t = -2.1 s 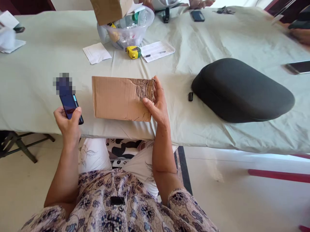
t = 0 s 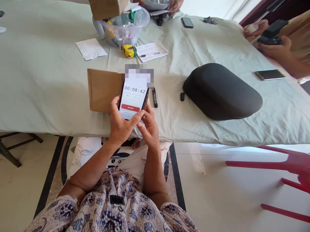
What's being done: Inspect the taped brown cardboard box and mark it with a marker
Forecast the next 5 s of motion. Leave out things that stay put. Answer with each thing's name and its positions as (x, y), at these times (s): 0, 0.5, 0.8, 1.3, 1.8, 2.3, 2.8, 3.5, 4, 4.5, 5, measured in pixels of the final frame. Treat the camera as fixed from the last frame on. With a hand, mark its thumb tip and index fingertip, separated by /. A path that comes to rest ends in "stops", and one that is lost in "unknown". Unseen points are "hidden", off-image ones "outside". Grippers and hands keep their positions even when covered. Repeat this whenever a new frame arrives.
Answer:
taped brown cardboard box with scribbles: (115, 92) (115, 86) (113, 84) (113, 84) (113, 84) (113, 84) (116, 83) (120, 85) (120, 85) (119, 85) (119, 89)
black smartphone with lit timer screen: (135, 95) (119, 93) (122, 98) (127, 96) (129, 95) (125, 94) (108, 94) (82, 96) (71, 97) stops
left hand: (143, 111)/(122, 97) (130, 111)/(110, 96) (133, 113)/(114, 99) (136, 112)/(117, 98) (137, 111)/(118, 96) (134, 111)/(116, 96) (121, 109)/(104, 97) unknown
right hand: (138, 122)/(137, 108) (137, 112)/(137, 99) (140, 109)/(137, 98) (129, 125)/(135, 98) (129, 121)/(132, 100) (141, 117)/(136, 98) (144, 100)/(137, 92) (155, 75)/(152, 75) (152, 83)/(152, 82) (142, 88)/(146, 72) (146, 88)/(147, 80)

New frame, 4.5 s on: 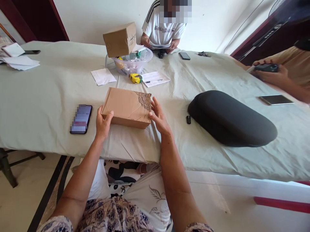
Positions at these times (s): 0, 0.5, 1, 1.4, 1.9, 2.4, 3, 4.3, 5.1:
taped brown cardboard box with scribbles: (127, 108) (127, 111) (126, 109) (129, 113) (130, 116) (135, 110) (126, 105) (129, 98) (126, 99)
left hand: (113, 111)/(107, 106) (111, 130)/(105, 121) (108, 107)/(104, 101) (107, 123)/(101, 110) (108, 124)/(102, 109) (112, 117)/(106, 105) (119, 120)/(110, 104) (125, 123)/(114, 107) (122, 122)/(112, 106)
right hand: (149, 112)/(152, 97) (153, 113)/(154, 105) (150, 114)/(152, 109) (156, 113)/(154, 102) (158, 106)/(153, 103) (159, 109)/(160, 104) (138, 120)/(141, 118) (141, 119)/(145, 103) (146, 114)/(142, 107)

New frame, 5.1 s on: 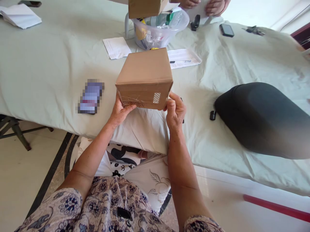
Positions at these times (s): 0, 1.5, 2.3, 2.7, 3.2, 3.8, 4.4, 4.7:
taped brown cardboard box with scribbles: (145, 79) (155, 98) (148, 87) (141, 81) (140, 80) (140, 76) (138, 65) (136, 73)
left hand: (136, 106)/(126, 85) (122, 101)/(126, 91) (114, 92)/(121, 89) (116, 92)/(120, 83) (115, 92)/(119, 82) (127, 100)/(125, 85) (134, 106)/(137, 94) (126, 103)/(124, 87)
right hand: (169, 101)/(163, 91) (191, 90)/(181, 93) (181, 93)/(179, 89) (159, 105)/(172, 82) (152, 112)/(159, 86) (169, 104)/(175, 81) (155, 106)/(159, 89) (159, 100)/(158, 92)

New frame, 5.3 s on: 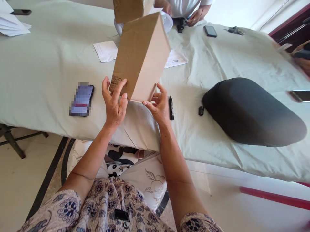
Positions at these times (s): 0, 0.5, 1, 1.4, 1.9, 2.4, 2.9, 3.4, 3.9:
taped brown cardboard box with scribbles: (140, 60) (138, 66) (153, 75) (155, 83) (145, 78) (143, 84) (142, 87) (138, 85) (142, 80)
left hand: (126, 97)/(125, 83) (136, 102)/(126, 86) (150, 107)/(146, 94) (138, 117)/(135, 105) unknown
right hand: (142, 102)/(154, 84) (137, 105)/(147, 87) (146, 101)/(177, 77) (178, 94)/(184, 79) (167, 92)/(165, 94) (160, 96)/(173, 84) (154, 96)/(162, 96) (159, 97)/(155, 99) (141, 103)/(139, 98)

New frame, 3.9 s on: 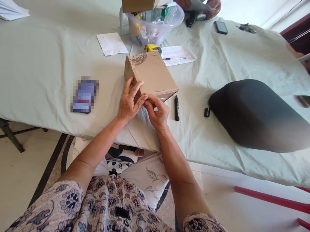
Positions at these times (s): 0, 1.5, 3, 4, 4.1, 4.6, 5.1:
taped brown cardboard box with scribbles: (150, 77) (145, 73) (147, 70) (144, 68) (144, 68) (150, 73) (153, 73)
left hand: (145, 99)/(142, 82) (122, 84)/(123, 77) (131, 88)/(130, 82) (145, 96)/(118, 76) (145, 96)/(118, 76) (138, 92)/(125, 76) (125, 84)/(127, 78)
right hand: (147, 102)/(144, 96) (160, 96)/(161, 88) (149, 99)/(156, 85) (143, 103)/(141, 98) (142, 103)/(141, 98) (150, 97)/(153, 94) (181, 91)/(184, 88)

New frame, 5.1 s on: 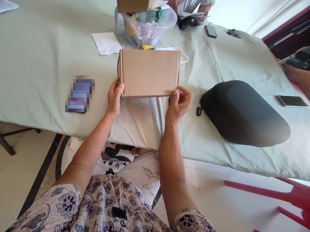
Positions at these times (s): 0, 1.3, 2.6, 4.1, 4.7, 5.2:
taped brown cardboard box with scribbles: (149, 73) (136, 75) (146, 77) (145, 72) (151, 73) (147, 74)
left hand: (121, 83)/(124, 78) (133, 89)/(114, 70) (134, 96)/(130, 72) (128, 90)/(121, 71) (134, 93)/(127, 73) (126, 89)/(124, 75)
right hand: (175, 91)/(177, 88) (137, 107)/(136, 102) (178, 91)/(170, 93) (149, 99)/(157, 82) (163, 93)/(165, 83) (160, 94)/(161, 84)

